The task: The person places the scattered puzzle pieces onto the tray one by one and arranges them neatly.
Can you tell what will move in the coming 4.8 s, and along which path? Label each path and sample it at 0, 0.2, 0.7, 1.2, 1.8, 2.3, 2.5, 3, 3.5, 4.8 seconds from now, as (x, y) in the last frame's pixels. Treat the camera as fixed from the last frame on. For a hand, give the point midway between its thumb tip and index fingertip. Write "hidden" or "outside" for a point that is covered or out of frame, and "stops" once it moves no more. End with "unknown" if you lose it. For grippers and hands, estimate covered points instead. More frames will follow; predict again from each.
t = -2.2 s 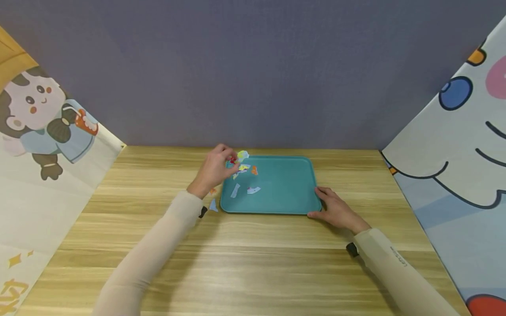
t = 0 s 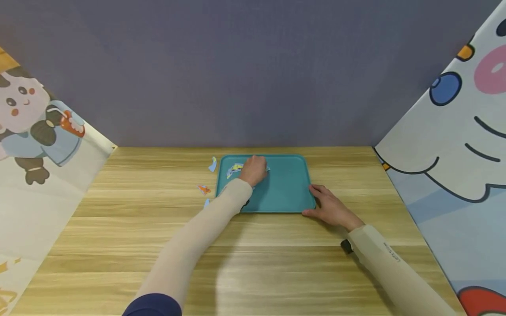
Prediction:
left hand: (264, 171) (265, 171) (267, 170) (269, 171) (260, 161) (235, 164) (229, 166) (221, 170) (214, 184) (210, 206)

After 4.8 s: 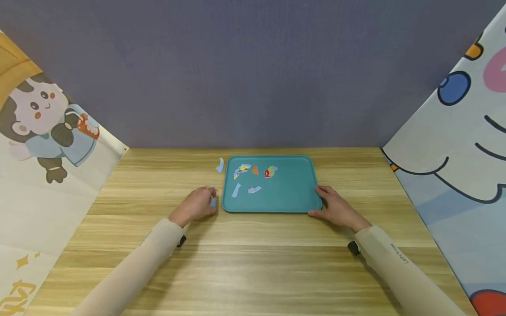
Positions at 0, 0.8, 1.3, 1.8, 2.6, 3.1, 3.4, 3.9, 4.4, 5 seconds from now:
light blue triangular puzzle piece: (213, 202) (211, 204) (211, 206) (210, 197) (229, 182) (236, 183) (244, 186) (262, 190) (272, 191) (273, 190)
left hand: (217, 205) (209, 207) (210, 208) (206, 199) (223, 186) (230, 188) (239, 189) (260, 190) (271, 190) (273, 188)

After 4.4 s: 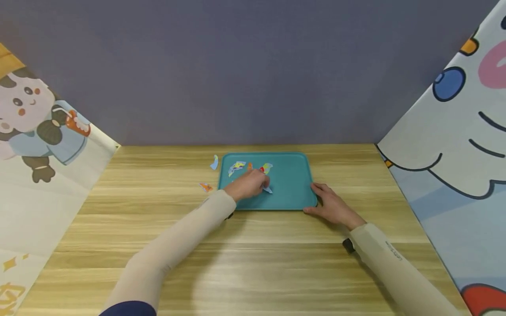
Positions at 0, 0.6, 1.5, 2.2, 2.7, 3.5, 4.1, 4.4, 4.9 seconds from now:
left hand: (266, 188) (268, 186) (258, 185) (231, 179) (216, 180) (208, 188) (207, 188) stops

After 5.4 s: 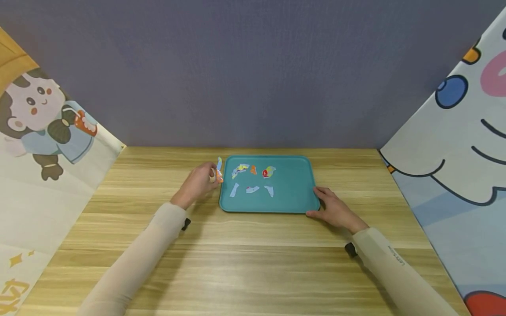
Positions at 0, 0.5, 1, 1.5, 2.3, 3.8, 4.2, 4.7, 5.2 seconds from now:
orange and white puzzle piece: (219, 176) (236, 171) (255, 171) (274, 176) (286, 174) stops
left hand: (219, 176) (236, 169) (255, 171) (274, 177) (288, 173) (258, 158) (236, 157) (218, 164) (219, 165)

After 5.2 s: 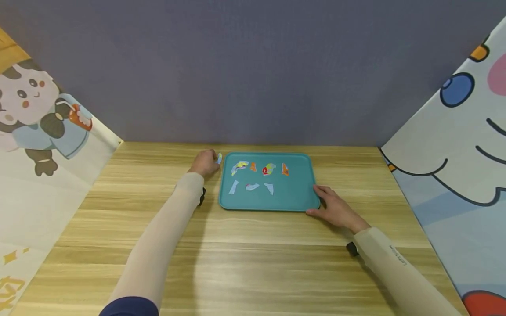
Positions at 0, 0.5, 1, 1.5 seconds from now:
curved blue and yellow puzzle piece: (219, 160) (222, 152) (245, 155) (280, 183)
left hand: (218, 162) (220, 158) (241, 164) (276, 190)

